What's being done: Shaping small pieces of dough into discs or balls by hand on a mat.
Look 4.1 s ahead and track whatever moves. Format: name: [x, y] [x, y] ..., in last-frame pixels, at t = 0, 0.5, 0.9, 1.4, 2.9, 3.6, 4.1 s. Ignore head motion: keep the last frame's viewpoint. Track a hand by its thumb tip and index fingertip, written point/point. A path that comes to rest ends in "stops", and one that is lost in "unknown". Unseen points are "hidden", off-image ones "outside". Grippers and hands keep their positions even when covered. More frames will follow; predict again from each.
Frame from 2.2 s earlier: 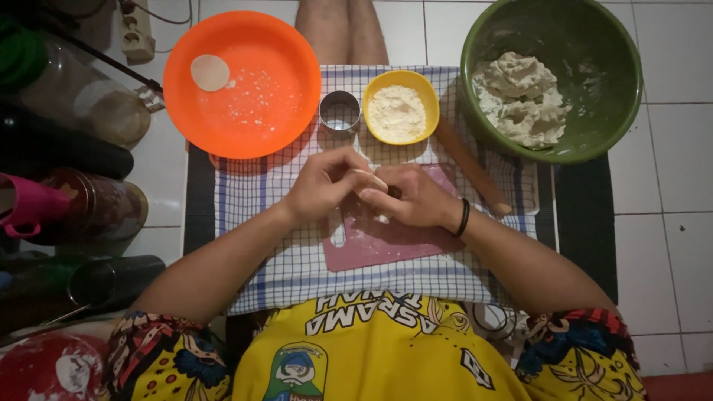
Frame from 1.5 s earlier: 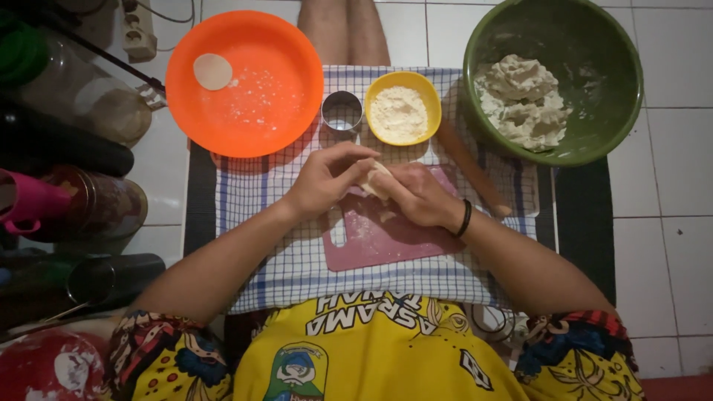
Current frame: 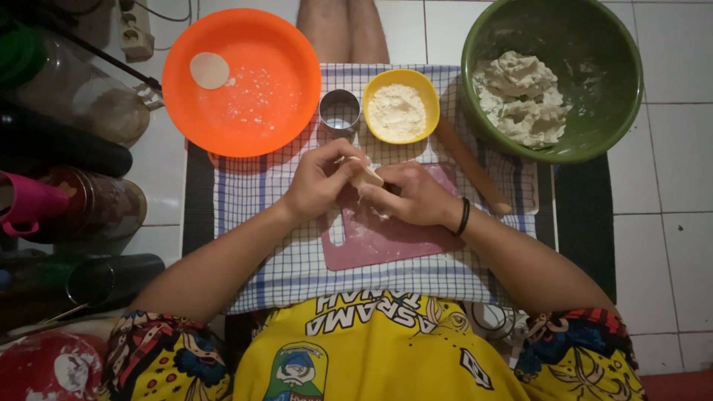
small flattened dough piece: [365, 176] [365, 171] [369, 180] [374, 187] [373, 181] [374, 178] [370, 174]
left hand: [359, 159]/[365, 160] [372, 178]/[373, 169] [370, 171]/[374, 172] [376, 184]/[371, 186] [374, 176]/[376, 176] [371, 172]/[374, 170] [365, 163]/[373, 166]
right hand: [362, 194]/[386, 205] [367, 187]/[381, 202] [376, 173]/[391, 195] [386, 164]/[395, 190] [379, 175]/[366, 162] [378, 171]/[363, 155] [376, 176]/[363, 154]

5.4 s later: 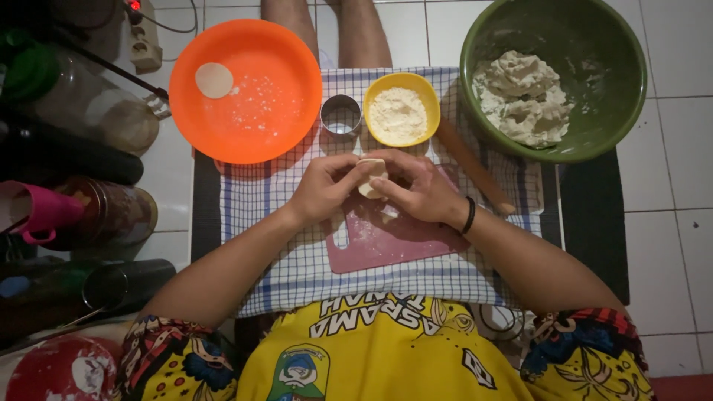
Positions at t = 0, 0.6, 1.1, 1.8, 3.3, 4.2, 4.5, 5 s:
small flattened dough piece: [371, 176] [373, 175] [371, 174] [375, 173] [379, 163] [378, 165] [374, 162] [371, 167]
left hand: [368, 168]/[372, 173] [375, 163]/[380, 176] [373, 157]/[377, 173] [372, 162]/[376, 175] [372, 167]/[381, 163] [378, 171]/[383, 164] [368, 154]/[376, 154] [376, 173]/[379, 161]
right hand: [375, 185]/[365, 158] [372, 198]/[367, 153] [367, 204]/[362, 148] [371, 197]/[365, 152] [385, 169]/[377, 150] [383, 168]/[377, 154] [377, 177]/[372, 153] [375, 186]/[367, 153]

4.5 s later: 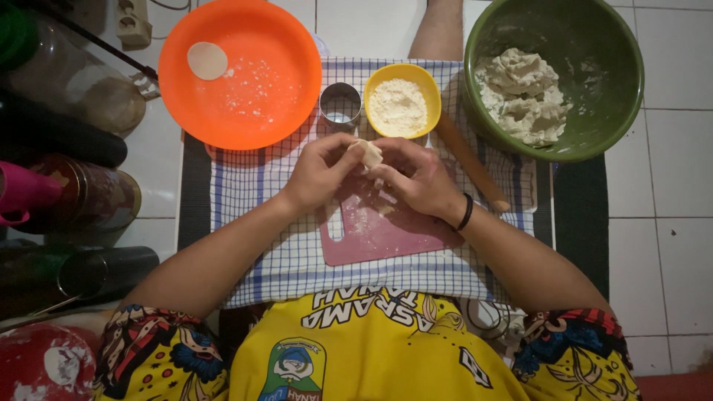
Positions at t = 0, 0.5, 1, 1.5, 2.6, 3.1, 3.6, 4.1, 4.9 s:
small flattened dough piece: [370, 155] [367, 160] [368, 158] [371, 157] [371, 154] [376, 163] [375, 169] [375, 173] [370, 169]
left hand: [364, 146]/[372, 147] [372, 166]/[375, 154] [370, 167]/[375, 154] [362, 151]/[375, 162] [372, 165]/[376, 156] [373, 171]/[377, 168] [372, 177]/[379, 178] [374, 174]/[378, 163] [378, 187]/[379, 164]
right hand: [373, 170]/[368, 145] [370, 179]/[363, 145] [372, 172]/[366, 146] [379, 165]/[371, 142] [369, 163]/[375, 156] [377, 164]/[385, 167] [374, 172]/[393, 192] stops

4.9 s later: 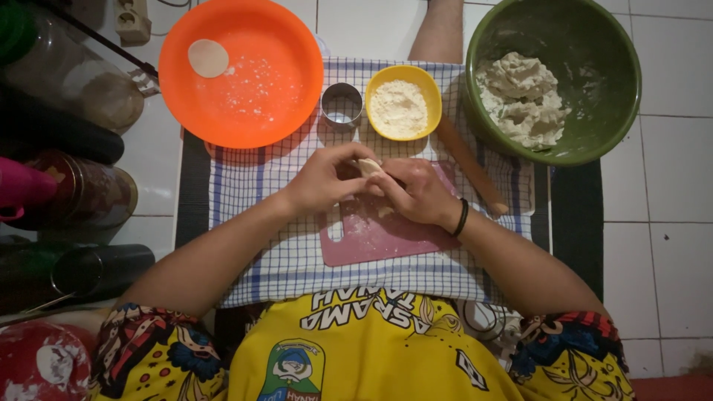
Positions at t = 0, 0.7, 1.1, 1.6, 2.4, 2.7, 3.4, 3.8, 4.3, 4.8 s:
left hand: [378, 186]/[379, 163] [381, 203]/[384, 165] [378, 191]/[379, 159] [376, 176]/[377, 161] [375, 169]/[372, 166] [376, 174]/[372, 167] [376, 187]/[369, 181] [373, 168]/[376, 164] [374, 174]/[370, 179] [366, 160]/[368, 173]
right hand: [372, 175]/[390, 192] [367, 184]/[393, 198] [374, 177]/[389, 198] [374, 171]/[388, 189] [364, 186]/[380, 192] [369, 182]/[382, 195] [366, 193]/[379, 193] [367, 182]/[380, 192] [365, 189]/[381, 199] [364, 188]/[381, 199]

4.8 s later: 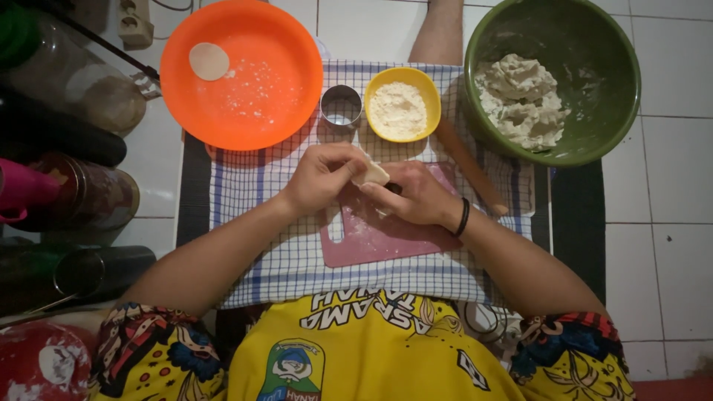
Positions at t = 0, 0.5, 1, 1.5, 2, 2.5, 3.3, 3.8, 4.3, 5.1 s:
right hand: [363, 189]/[381, 200] [363, 189]/[381, 200] [365, 196]/[382, 204] [364, 196]/[383, 205] [366, 192]/[384, 200] [365, 190]/[384, 200] [366, 189]/[384, 200] [364, 191]/[384, 199] [373, 179]/[384, 185] [368, 182]/[372, 188]

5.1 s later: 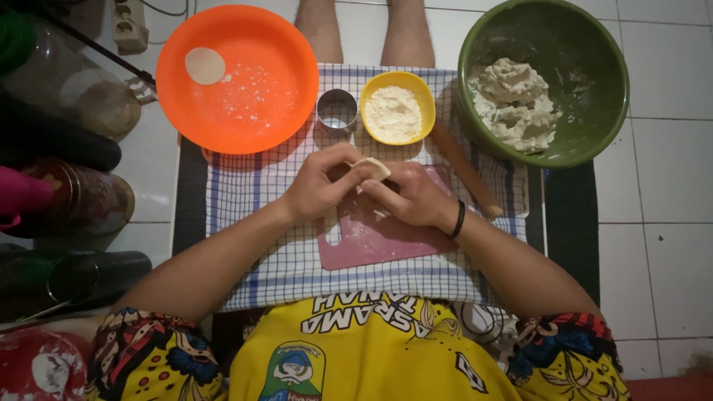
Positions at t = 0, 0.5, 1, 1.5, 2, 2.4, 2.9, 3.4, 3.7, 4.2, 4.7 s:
small flattened dough piece: [373, 169] [372, 173] [375, 169] [369, 174] [375, 176] [373, 180] [367, 189] [366, 191] [368, 190] [369, 189] [370, 184]
left hand: [371, 170]/[372, 173] [370, 177]/[371, 170] [373, 172]/[371, 170] [374, 177]/[376, 164] [371, 169]/[369, 163] [368, 165]/[366, 166] [368, 162]/[359, 187] [368, 166]/[352, 191] [370, 167]/[353, 193] [372, 168]/[353, 195] [365, 164]/[359, 190]
right hand: [366, 185]/[369, 191] [362, 191]/[377, 201] [360, 187]/[375, 192] [363, 195]/[376, 201] [365, 188]/[386, 201] [364, 191]/[390, 202] [364, 193]/[381, 204] [360, 197]/[377, 203] [360, 199]/[379, 204] stops

